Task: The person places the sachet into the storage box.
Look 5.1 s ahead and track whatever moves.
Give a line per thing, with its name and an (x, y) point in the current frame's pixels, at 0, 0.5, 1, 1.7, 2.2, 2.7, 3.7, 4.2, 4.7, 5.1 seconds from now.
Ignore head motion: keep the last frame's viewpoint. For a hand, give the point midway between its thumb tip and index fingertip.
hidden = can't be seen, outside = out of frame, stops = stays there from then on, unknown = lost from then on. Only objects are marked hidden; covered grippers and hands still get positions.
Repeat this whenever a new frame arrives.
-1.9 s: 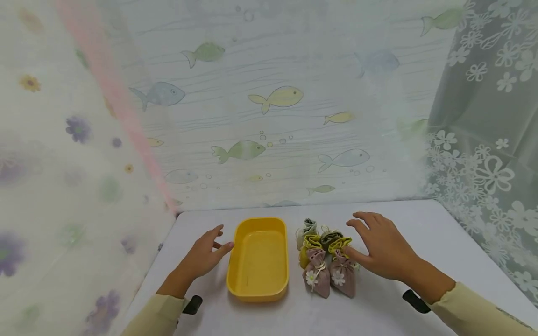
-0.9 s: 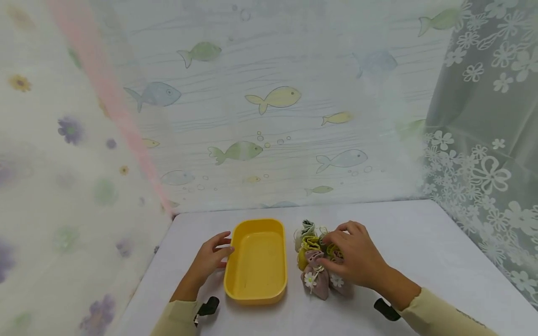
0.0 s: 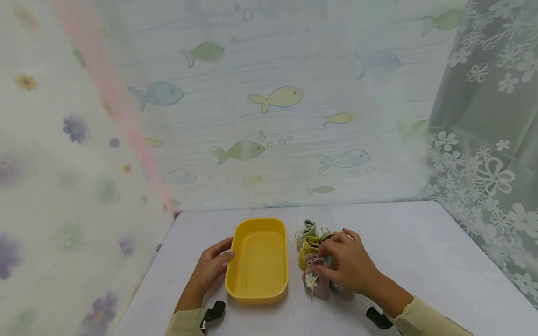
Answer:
pink drawstring sachet with white flower: (317, 279) (316, 280) (311, 274) (300, 261) (292, 253) (279, 248) (261, 242) (256, 242) stops
right hand: (314, 263) (311, 263) (306, 256) (297, 242) (287, 234) (271, 230) (252, 225) stops

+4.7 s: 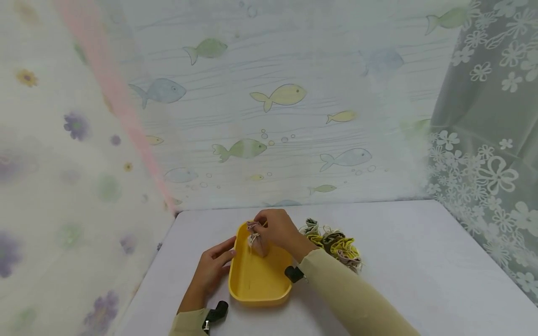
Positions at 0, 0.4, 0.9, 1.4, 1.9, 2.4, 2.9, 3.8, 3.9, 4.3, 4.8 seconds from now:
pink drawstring sachet with white flower: (355, 267) (355, 267) (355, 267) (355, 267) (355, 267) (355, 267) (355, 267) (355, 267) (355, 267) (350, 279) (351, 282)
right hand: (250, 226) (253, 226) (263, 230) (276, 238) (290, 246) (308, 248) (322, 253) (345, 259) stops

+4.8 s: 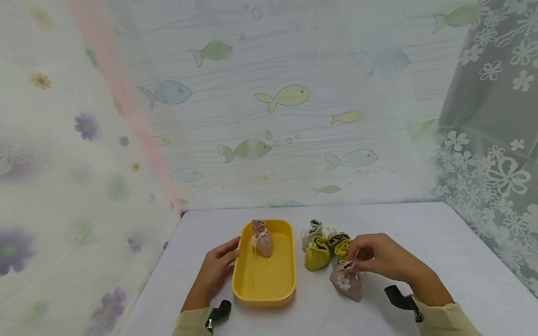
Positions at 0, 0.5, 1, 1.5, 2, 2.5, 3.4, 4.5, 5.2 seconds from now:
pink drawstring sachet with white flower: (347, 280) (343, 281) (336, 279) (327, 276) (318, 269) (311, 261) (297, 247) (283, 232) (284, 242)
right hand: (348, 264) (344, 264) (338, 259) (327, 255) (317, 248) (310, 240) (294, 226) (281, 215) (278, 225)

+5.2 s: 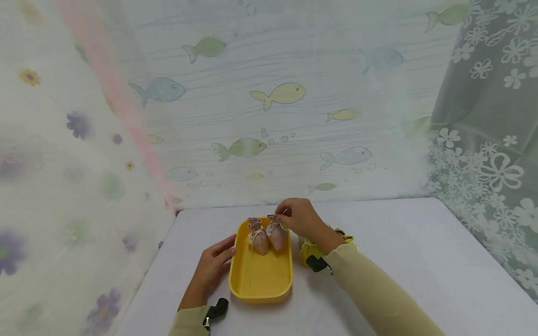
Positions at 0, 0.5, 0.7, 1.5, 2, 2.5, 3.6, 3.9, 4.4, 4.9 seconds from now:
right hand: (273, 218) (274, 220) (273, 222) (276, 222) (284, 220) (295, 223) (307, 238) stops

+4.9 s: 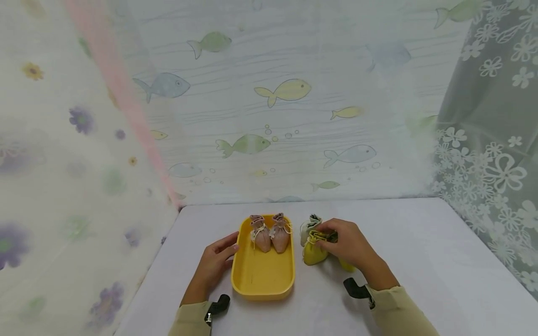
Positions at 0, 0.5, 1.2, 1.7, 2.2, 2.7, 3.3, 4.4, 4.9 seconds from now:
yellow drawstring sachet: (315, 250) (315, 250) (314, 251) (312, 250) (310, 247) (307, 244) (301, 241) (280, 243) (272, 246)
right hand: (313, 237) (312, 237) (312, 236) (311, 234) (309, 230) (303, 228) (299, 225) (275, 227) (267, 229)

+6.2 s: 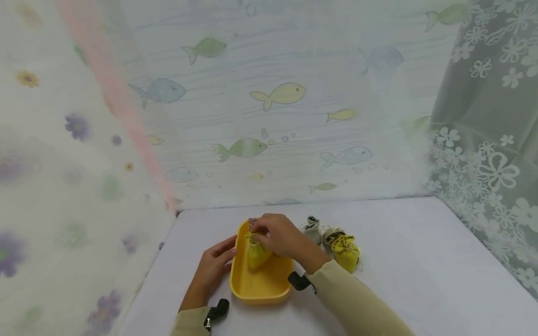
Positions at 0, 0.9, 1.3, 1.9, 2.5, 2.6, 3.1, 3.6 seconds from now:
right hand: (250, 236) (246, 240) (246, 242) (247, 243) (257, 242) (259, 244) (276, 248) (304, 242)

